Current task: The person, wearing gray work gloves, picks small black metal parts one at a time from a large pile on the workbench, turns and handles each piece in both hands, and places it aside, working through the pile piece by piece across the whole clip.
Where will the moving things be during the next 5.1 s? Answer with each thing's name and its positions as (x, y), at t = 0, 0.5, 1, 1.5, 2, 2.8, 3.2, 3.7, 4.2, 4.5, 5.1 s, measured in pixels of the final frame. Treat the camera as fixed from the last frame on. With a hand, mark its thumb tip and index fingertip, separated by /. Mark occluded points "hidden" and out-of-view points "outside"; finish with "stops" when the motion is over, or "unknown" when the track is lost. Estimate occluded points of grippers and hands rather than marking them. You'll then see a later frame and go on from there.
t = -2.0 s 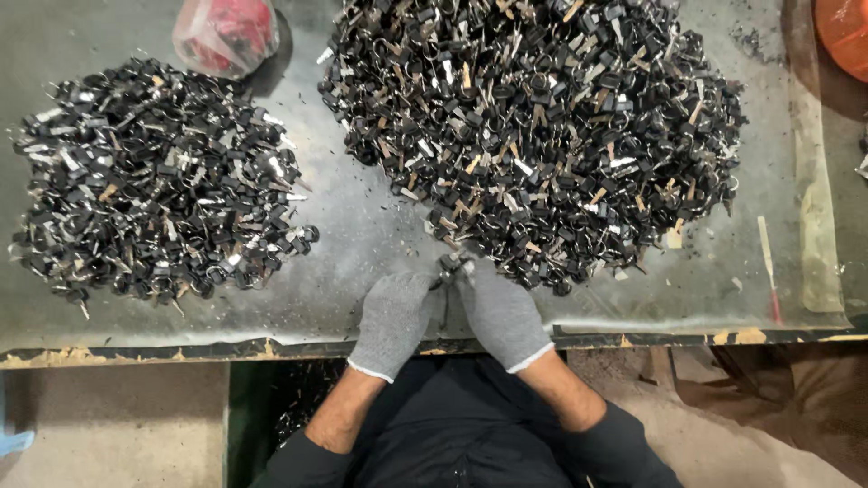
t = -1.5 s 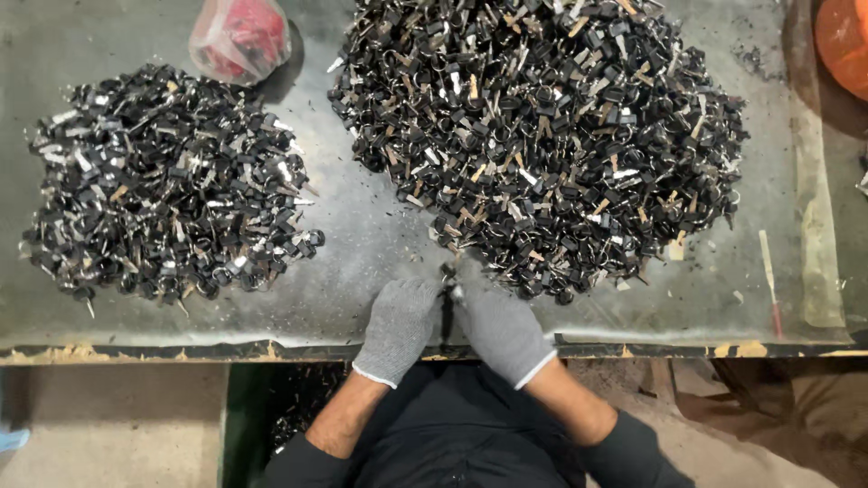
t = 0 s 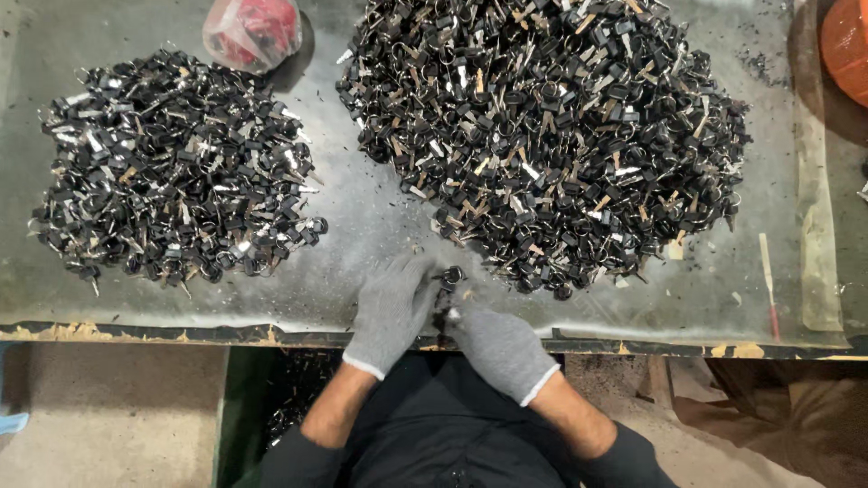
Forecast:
black-headed keys on a ring: (449, 277) (447, 267) (447, 268) (447, 263) (447, 264) (455, 283) (320, 238) hidden hidden hidden hidden
black-headed keys on a ring: hidden hidden hidden hidden hidden hidden hidden (477, 279) (454, 277) stops
small metal hand tool: (453, 313) (456, 277) (465, 280) (460, 281) (459, 283) (462, 295) (457, 294) (457, 292) stops
left hand: (439, 288)/(432, 268) (437, 292)/(440, 267) (436, 302)/(435, 266) (435, 299)/(433, 268) (435, 301)/(431, 268) (439, 304)/(436, 303) (405, 260)/(395, 250) (460, 295)/(461, 275) (435, 296)/(438, 284) (440, 293)/(442, 284) (440, 291)/(445, 276)
right hand: (459, 331)/(466, 301) (483, 310)/(481, 281) (462, 297)/(465, 275) (455, 299)/(457, 247) (454, 303)/(457, 257) (465, 301)/(481, 262) (454, 308)/(475, 255) (477, 312)/(483, 294) (454, 308)/(466, 300) (467, 301)/(470, 296) (456, 294)/(466, 278)

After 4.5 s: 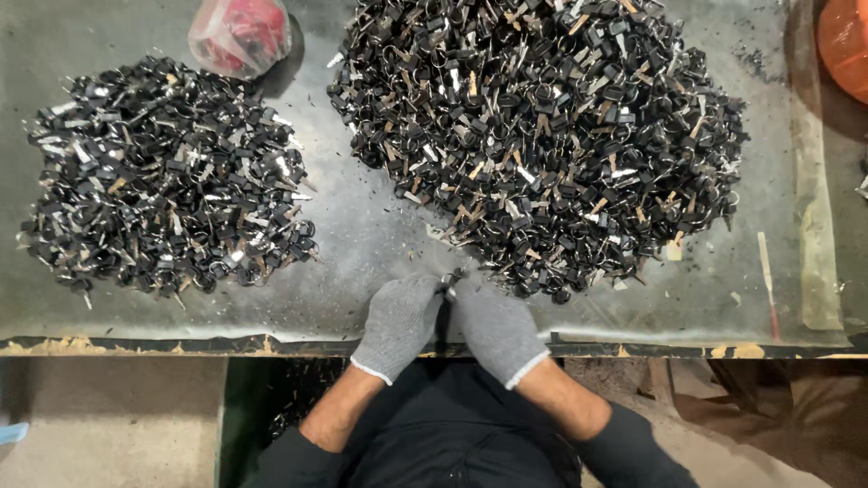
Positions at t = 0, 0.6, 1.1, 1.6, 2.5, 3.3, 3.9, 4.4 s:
small metal hand tool: (452, 293) (455, 289) (450, 285) (452, 287) (460, 273) (448, 288) (444, 303) (445, 287)
left hand: (437, 297)/(440, 288) (437, 295)/(442, 279) (432, 298)/(436, 285) (434, 296)/(434, 287) (425, 297)/(426, 268) (432, 303)/(428, 305) (442, 284)/(442, 270) (427, 295)/(426, 284)
right hand: (465, 304)/(468, 299) (453, 298)/(463, 281) (457, 299)/(469, 280) (455, 300)/(468, 280) (446, 288)/(456, 253) (454, 293)/(467, 290) (459, 330)/(465, 324) (458, 295)/(469, 255)

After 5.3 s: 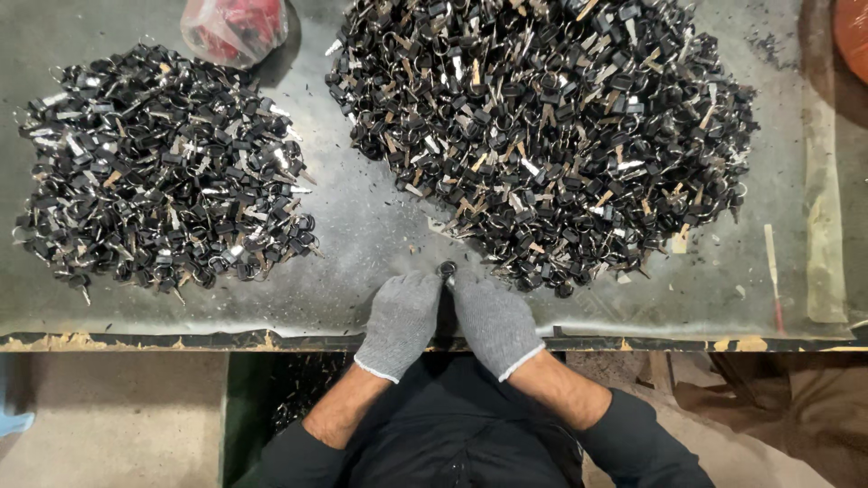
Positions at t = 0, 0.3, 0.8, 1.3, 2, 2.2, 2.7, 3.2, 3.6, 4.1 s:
black-headed keys on a ring: (448, 270) (445, 269) (445, 269) (446, 278) (405, 254) (309, 197) stops
small metal hand tool: (450, 282) (450, 282) (442, 287) (461, 296) (454, 287) (453, 288) (465, 284) (454, 280) stops
left hand: (432, 290)/(435, 280) (430, 294)/(433, 278) (424, 295)/(436, 268) (430, 296)/(422, 295) (409, 274)/(400, 284) (438, 238)/(434, 220) (439, 292)/(438, 271) stops
right hand: (465, 287)/(472, 257) (460, 283)/(468, 259) (453, 302)/(463, 288) (468, 312)/(477, 258) (457, 308)/(474, 258) (457, 301)/(476, 249) (476, 309)/(478, 303) (467, 290)/(475, 278) (471, 291)/(483, 277) (471, 293)/(475, 276)

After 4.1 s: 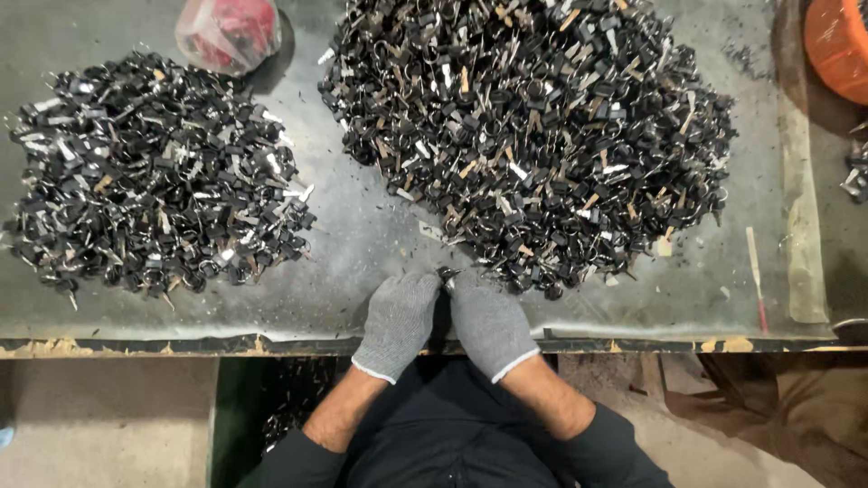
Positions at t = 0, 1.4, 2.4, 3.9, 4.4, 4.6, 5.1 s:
black-headed keys on a ring: (446, 275) (444, 261) (448, 277) (441, 264) stops
left hand: (429, 294)/(435, 280) (427, 301)/(439, 278) (432, 302)/(423, 308) (424, 292)/(424, 276) stops
right hand: (463, 298)/(467, 282) (460, 308)/(469, 260) (459, 299)/(474, 268) (446, 309)/(460, 291) (456, 297)/(458, 267) (450, 294)/(454, 268) (456, 295)/(461, 257)

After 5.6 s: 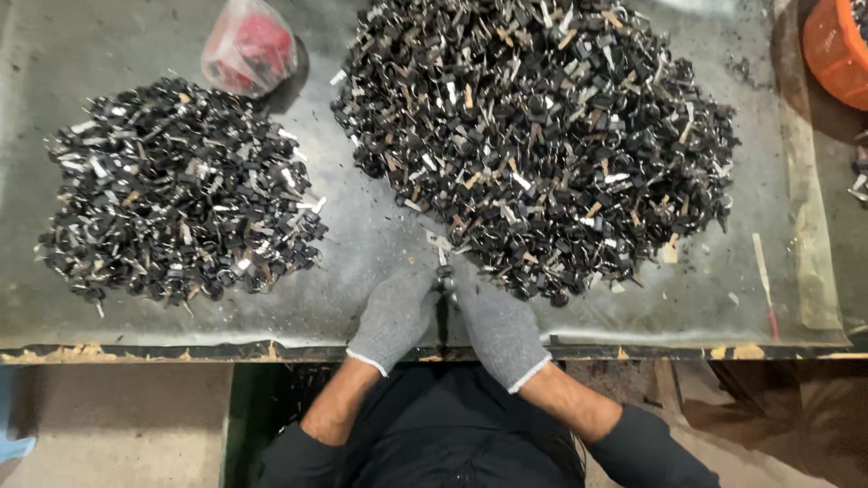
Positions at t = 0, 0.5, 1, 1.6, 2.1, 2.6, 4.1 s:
small metal hand tool: (450, 285) (457, 296) (458, 303) (452, 294) (460, 287) hidden hidden
left hand: (433, 296)/(430, 289) (432, 302)/(423, 262) (434, 301)/(434, 285) (431, 303)/(436, 292) (425, 305)/(436, 285) (427, 301)/(434, 275) (429, 310)/(441, 288)
right hand: (471, 300)/(463, 262) (458, 305)/(469, 260) (471, 319)/(474, 274) (463, 302)/(471, 265) (459, 309)/(467, 286) (471, 314)/(463, 281) (457, 321)/(461, 313)

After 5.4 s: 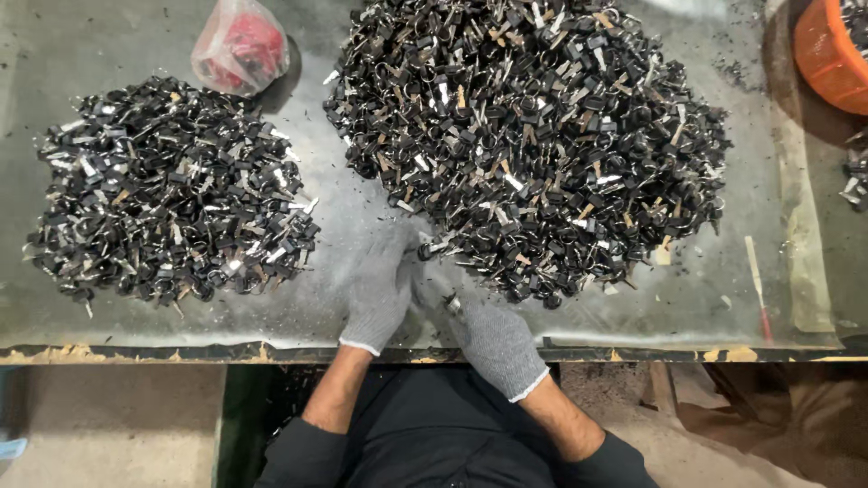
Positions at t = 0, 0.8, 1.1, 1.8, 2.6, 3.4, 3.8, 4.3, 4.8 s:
black-headed keys on a ring: (429, 249) (417, 258) (412, 254) (434, 272) (441, 276) (445, 274) (437, 296) (437, 291) (445, 296)
left hand: (408, 263)/(410, 228) (404, 271)/(401, 241) (415, 252)/(406, 248) (425, 298)/(425, 285) (426, 304)/(425, 290) (421, 308)/(428, 284) (424, 313)/(419, 314) stops
right hand: (455, 322)/(465, 292) (445, 325)/(458, 270) (450, 323)/(463, 269) (435, 310)/(448, 266) (446, 307)/(459, 265) (448, 300)/(464, 267) (453, 315)/(465, 312) (446, 316)/(460, 303) (459, 324)/(478, 314)

